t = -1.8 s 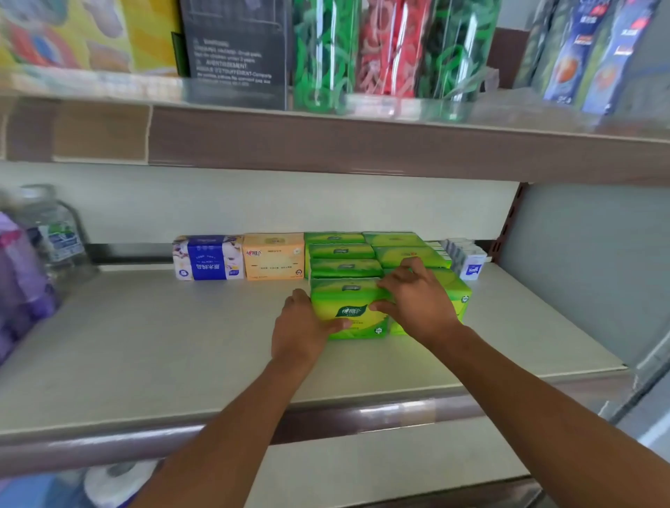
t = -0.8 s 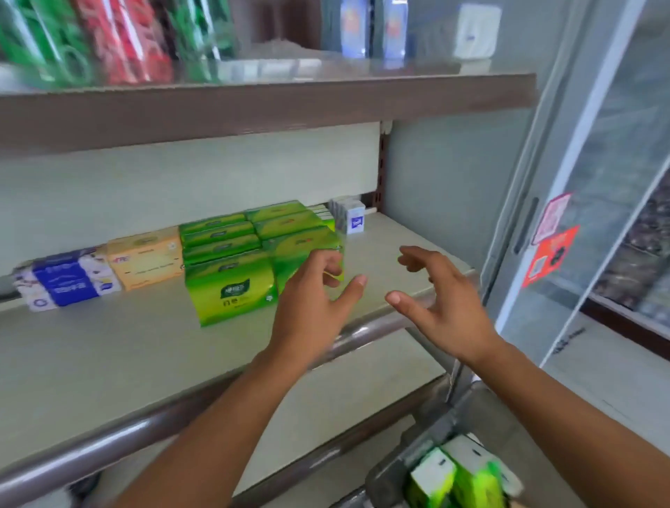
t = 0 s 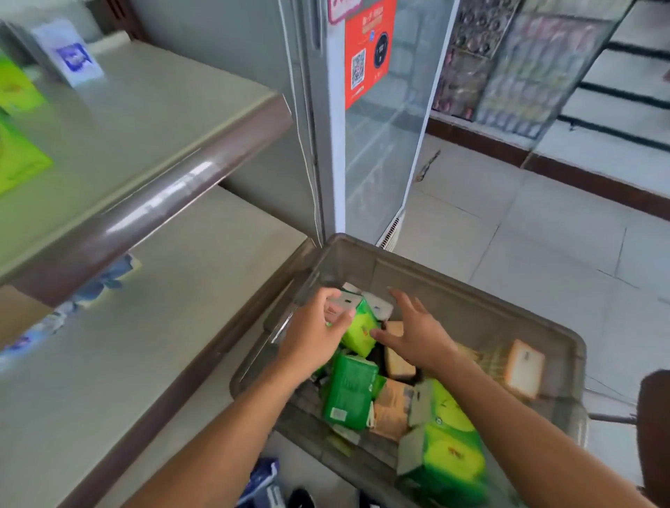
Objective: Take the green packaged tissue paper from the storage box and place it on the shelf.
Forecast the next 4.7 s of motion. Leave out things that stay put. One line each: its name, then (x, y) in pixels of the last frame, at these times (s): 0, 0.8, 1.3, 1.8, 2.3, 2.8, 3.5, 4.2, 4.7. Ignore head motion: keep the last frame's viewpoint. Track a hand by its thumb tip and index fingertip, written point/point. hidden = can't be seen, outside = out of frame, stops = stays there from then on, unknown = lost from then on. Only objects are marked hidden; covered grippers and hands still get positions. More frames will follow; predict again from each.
green tissue pack with yellow oval: (360, 328) (372, 304) (289, 198) outside outside outside outside stops
green tissue pack with leaf logo: (309, 350) (309, 350) (309, 350) (309, 350) (309, 350) (309, 350) (309, 350) (323, 334) (339, 334)
left hand: (351, 311)/(342, 296) (324, 308)/(321, 294) (223, 229)/(198, 208) outside outside outside (329, 245)/(315, 224) (332, 353)/(310, 320) (331, 332)/(311, 308)
right hand: (368, 330)/(383, 286) (382, 297)/(391, 267) (338, 183)/(335, 145) (2, 175)/(3, 139) (24, 195)/(36, 170) (23, 184)/(44, 120) (366, 226)/(377, 187) (364, 340)/(375, 315) (374, 331)/(381, 305)

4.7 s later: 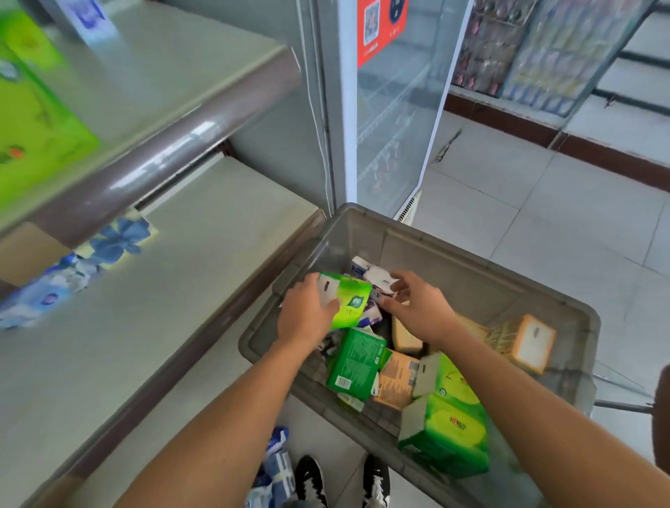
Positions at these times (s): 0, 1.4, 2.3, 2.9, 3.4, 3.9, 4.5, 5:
green tissue pack with leaf logo: (344, 300) outside outside outside outside stops
green tissue pack with leaf logo: (356, 363) (356, 363) (356, 363) (356, 363) (356, 363) (356, 363) (370, 365) (397, 286)
left hand: (337, 298)/(318, 274) outside outside outside outside (362, 196)/(357, 161) (387, 354)/(357, 320) (388, 268)/(362, 253)
right hand: (379, 297)/(388, 273) outside outside outside outside (431, 217)/(456, 178) (401, 342)/(415, 320) (440, 284)/(449, 288)

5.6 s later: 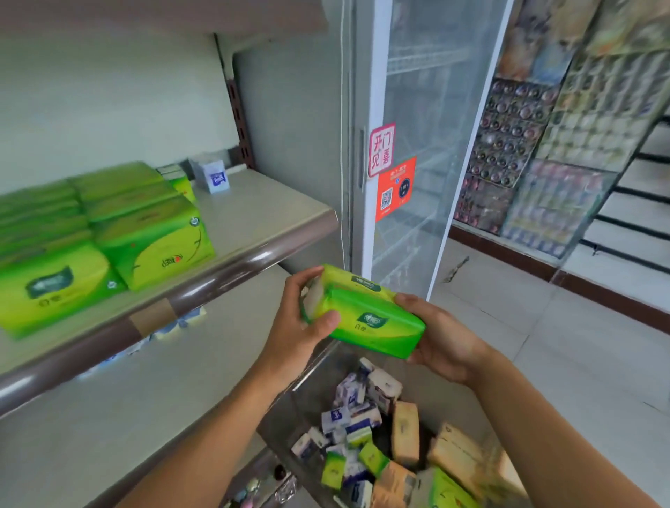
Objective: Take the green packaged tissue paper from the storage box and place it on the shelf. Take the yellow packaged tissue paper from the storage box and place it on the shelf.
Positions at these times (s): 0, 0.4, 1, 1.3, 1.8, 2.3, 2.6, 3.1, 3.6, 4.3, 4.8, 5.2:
green tissue pack with leaf logo: (366, 312) (303, 271) outside outside outside (28, 298) (23, 300) outside (6, 312) outside stops
left hand: (349, 309)/(327, 275) (274, 279)/(257, 234) outside outside outside (22, 326)/outside (21, 314)/outside outside outside outside (359, 272)/(360, 251) (443, 390)/(445, 384)
right hand: (394, 298)/(376, 304) (346, 259)/(343, 235) (66, 259)/(65, 207) (21, 275)/(33, 226) (57, 278)/(47, 231) (87, 299)/(82, 256) (72, 310)/(63, 246) outside outside/(4, 239) (193, 203)/(213, 178) (442, 292)/(444, 278) (487, 427)/(509, 419)

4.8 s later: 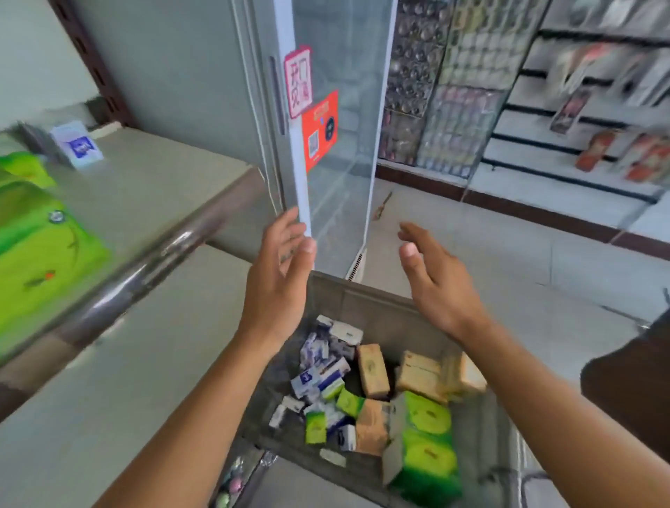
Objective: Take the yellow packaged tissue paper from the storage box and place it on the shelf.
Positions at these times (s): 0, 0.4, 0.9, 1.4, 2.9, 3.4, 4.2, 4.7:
yellow tissue pack: (464, 374) (464, 374) (450, 374) (413, 327) hidden outside outside outside
left hand: (311, 239)/(304, 211) (406, 328)/(406, 322) (427, 358)/(424, 354) (408, 343)/(389, 300) unknown
right hand: (406, 240)/(399, 222) (448, 348)/(463, 335) (462, 380)/(458, 347) (428, 322)/(431, 313) unknown

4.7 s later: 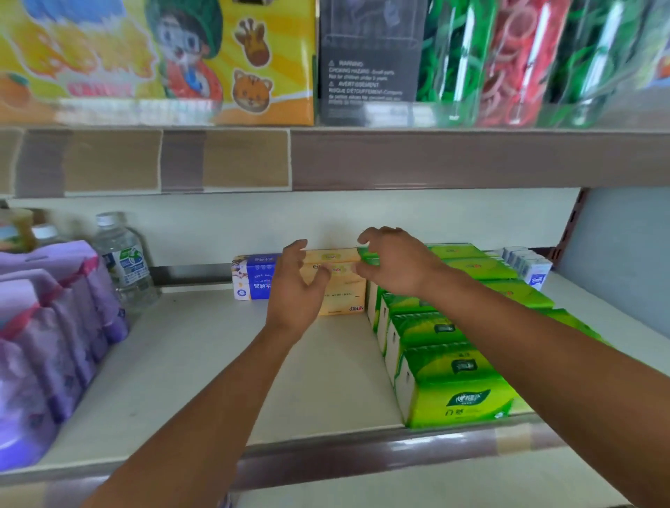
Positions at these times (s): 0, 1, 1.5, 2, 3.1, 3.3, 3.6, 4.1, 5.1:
yellow tissue pack: outside outside outside outside outside outside outside (334, 290) (332, 307)
left hand: (332, 265)/(313, 242) outside outside outside outside outside outside/(584, 344) (318, 302)/(297, 275) (322, 317)/(303, 297)
right hand: (359, 266)/(364, 237) outside outside outside outside outside outside (344, 272)/(337, 246) (333, 294)/(333, 272)

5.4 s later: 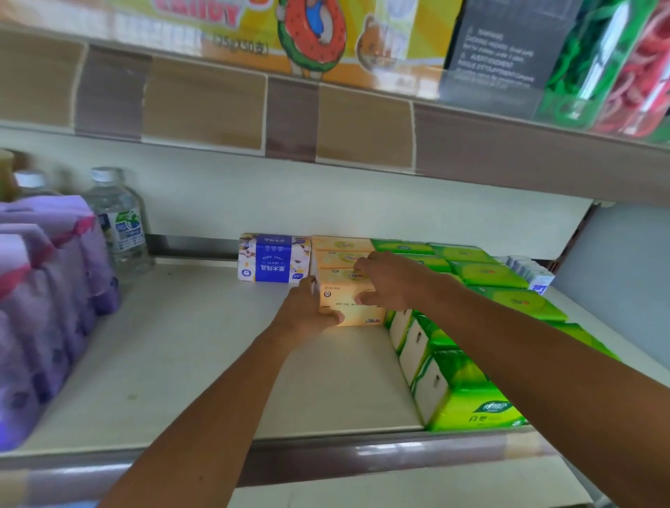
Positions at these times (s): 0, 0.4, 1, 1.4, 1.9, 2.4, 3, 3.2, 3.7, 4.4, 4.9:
yellow tissue pack: outside outside outside outside outside outside outside outside (384, 307) (357, 325) (370, 330)
left hand: (343, 316)/(324, 283) (381, 271)/(374, 239) outside outside outside outside outside outside (356, 322)/(336, 300) (346, 337)/(321, 326) (351, 309)/(324, 284)
right hand: (353, 295)/(353, 261) (415, 278)/(416, 245) outside outside outside outside outside outside (391, 298)/(373, 252) (359, 320)/(342, 284) (376, 310)/(370, 260)

